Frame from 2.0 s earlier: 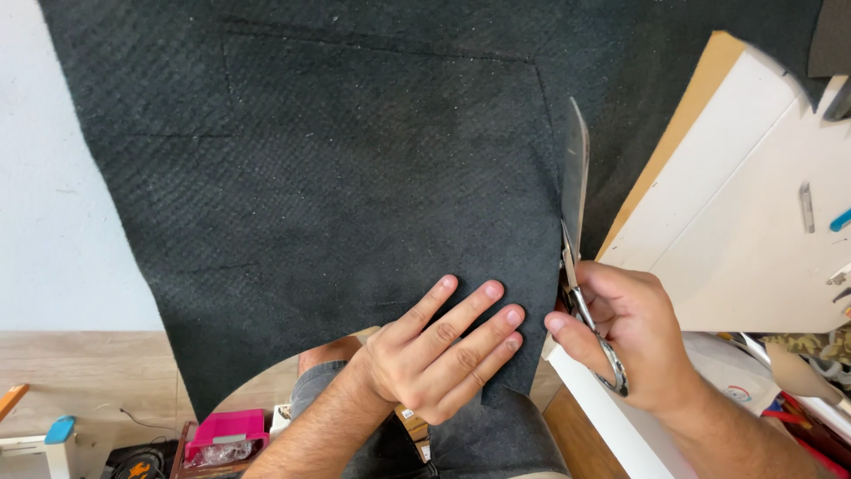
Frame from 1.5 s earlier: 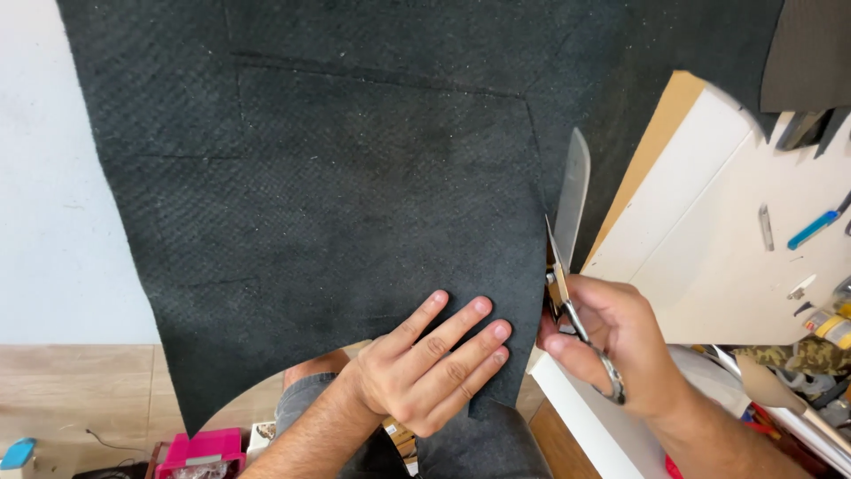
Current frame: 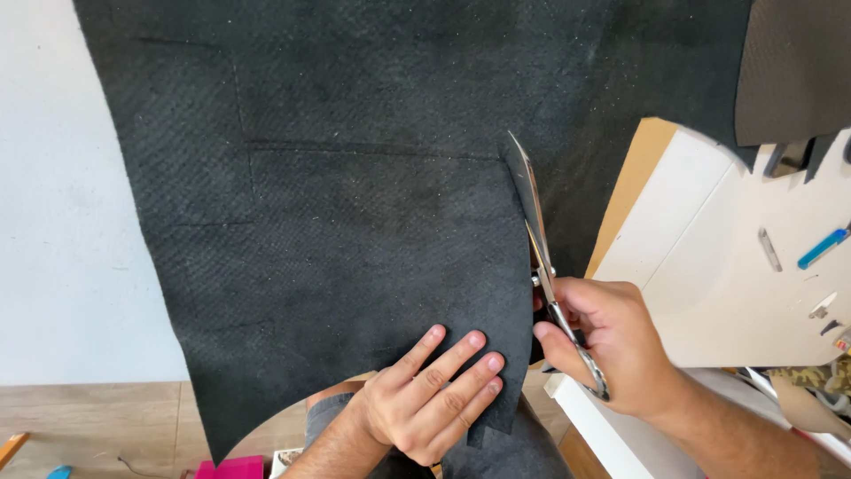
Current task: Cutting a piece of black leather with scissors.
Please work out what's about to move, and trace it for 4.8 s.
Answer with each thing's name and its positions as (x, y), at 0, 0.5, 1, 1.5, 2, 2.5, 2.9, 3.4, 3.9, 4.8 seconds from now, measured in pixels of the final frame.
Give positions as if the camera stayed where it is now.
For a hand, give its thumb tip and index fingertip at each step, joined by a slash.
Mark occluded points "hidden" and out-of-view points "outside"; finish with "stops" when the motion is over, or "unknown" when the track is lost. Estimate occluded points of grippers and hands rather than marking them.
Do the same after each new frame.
large metal scissors: (547, 277) (544, 270) (548, 261) (541, 249) (520, 236) (517, 238) (566, 239) (593, 219) (577, 203) (581, 206)
black leather piece: (366, 273) (364, 286) (367, 297) (365, 292) (363, 303) (367, 320) (379, 323) (379, 321) (361, 317) (389, 333)
left hand: (482, 390)/(495, 379) (484, 396)/(498, 383) (493, 403)/(505, 386) (488, 404)/(501, 385) (490, 397)/(501, 382) (495, 402)/(505, 384) (485, 409)/(497, 394) (484, 405)/(498, 390) (534, 344)/(452, 271) (532, 302)/(447, 255)
right hand: (543, 335)/(539, 324) (532, 322)/(527, 298) (548, 327)/(535, 289) (539, 304)/(538, 282) (528, 293)/(518, 264) (542, 288)/(526, 262) (609, 284)/(582, 257) (659, 246)/(616, 232) (640, 234)/(603, 213) (638, 241)/(596, 202)

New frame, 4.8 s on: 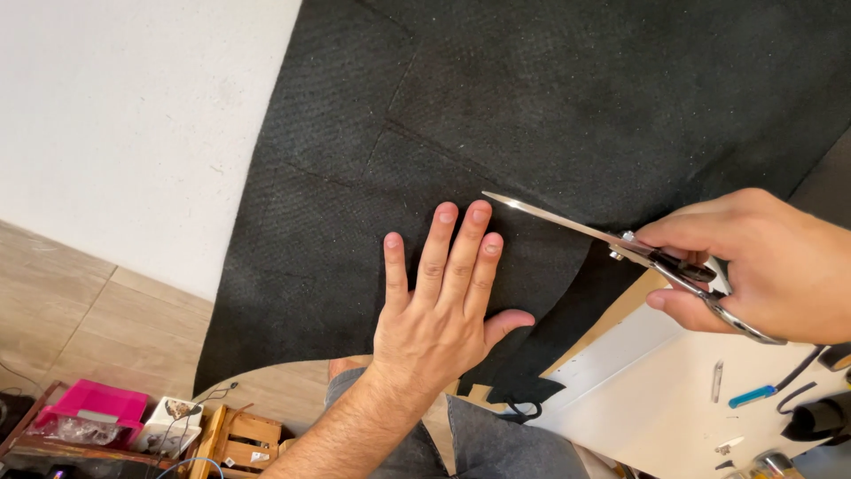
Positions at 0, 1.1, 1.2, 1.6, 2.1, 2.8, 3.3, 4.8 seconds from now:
large metal scissors: (630, 249) (641, 242) (644, 244) (623, 225) (617, 227) (602, 212) (602, 217) (587, 187)
black leather piece: (386, 273) (396, 263) (402, 261) (405, 253) (411, 248) (414, 242) (416, 247) (418, 234)
left hand: (535, 313)/(492, 229) (547, 310)/(514, 226) (549, 309)/(517, 227) (554, 304)/(523, 221) (556, 312)/(539, 225) (555, 314)/(542, 224) (554, 325)/(542, 229) (560, 336)/(564, 238)
right hand: (665, 308)/(646, 253) (686, 286)/(652, 253) (684, 291)/(654, 251) (663, 281)/(639, 231) (651, 291)/(629, 236) (629, 272)/(619, 231) (629, 285)/(609, 230) (615, 254)/(596, 202)

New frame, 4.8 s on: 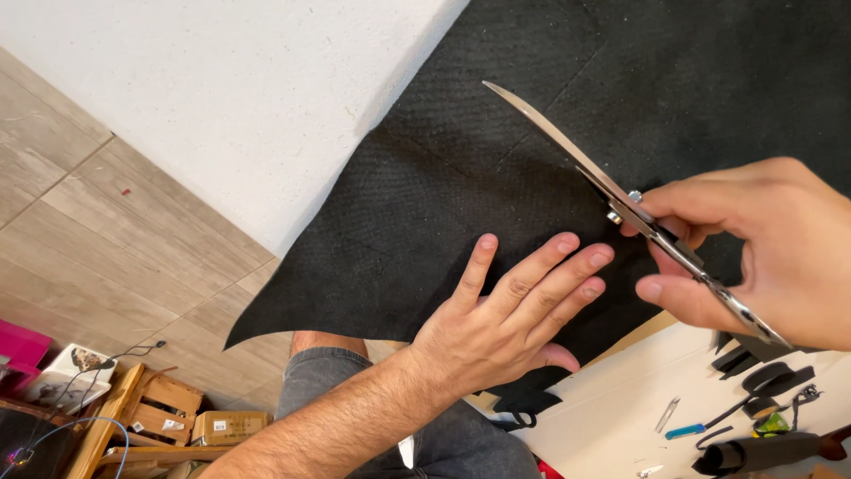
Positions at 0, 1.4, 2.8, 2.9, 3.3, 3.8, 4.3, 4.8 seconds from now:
large metal scissors: (629, 213) (617, 220) (593, 187) (588, 186) (553, 175) (553, 151) (691, 2) outside
black leather piece: (432, 246) (464, 264) (462, 280) (463, 285) (443, 285) (466, 276) (467, 188) hidden
left hand: (579, 363)/(599, 271) (499, 214)/outside (533, 207)/outside (533, 211)/outside (513, 221)/outside (518, 213)/(361, 5) (384, 260)/outside unknown
right hand: (654, 293)/(639, 232) (644, 287)/(621, 223) (609, 275)/(599, 198) (607, 267)/(596, 198) (574, 256)/(567, 182) (574, 216)/(572, 176) (683, 177)/(651, 100) outside

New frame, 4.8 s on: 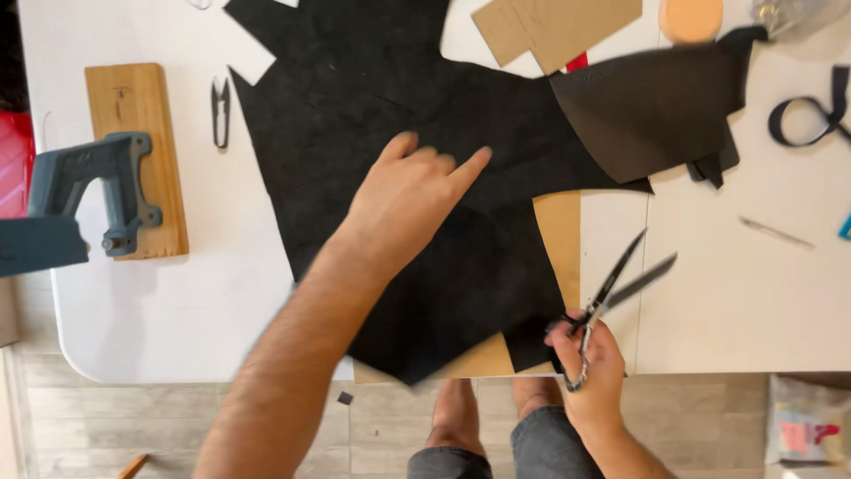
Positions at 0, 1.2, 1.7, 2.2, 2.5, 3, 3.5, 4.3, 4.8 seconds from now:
large metal scissors: (593, 311) hidden (536, 357) (554, 346) (560, 350) (563, 365) (579, 357) (580, 365) (588, 370)
black leather piece: (432, 266) (385, 189) (415, 213) (418, 215) (430, 212) (444, 214) (454, 219) (463, 233) (477, 239)
left hand: (435, 195)/(469, 146) (470, 291)/(455, 285) (504, 291)/(502, 300) (525, 303)/(522, 324) (539, 304)/(532, 311) (552, 312)/(541, 323) (561, 315)/(551, 322) (561, 307)/(543, 303) (572, 309)/(551, 302)

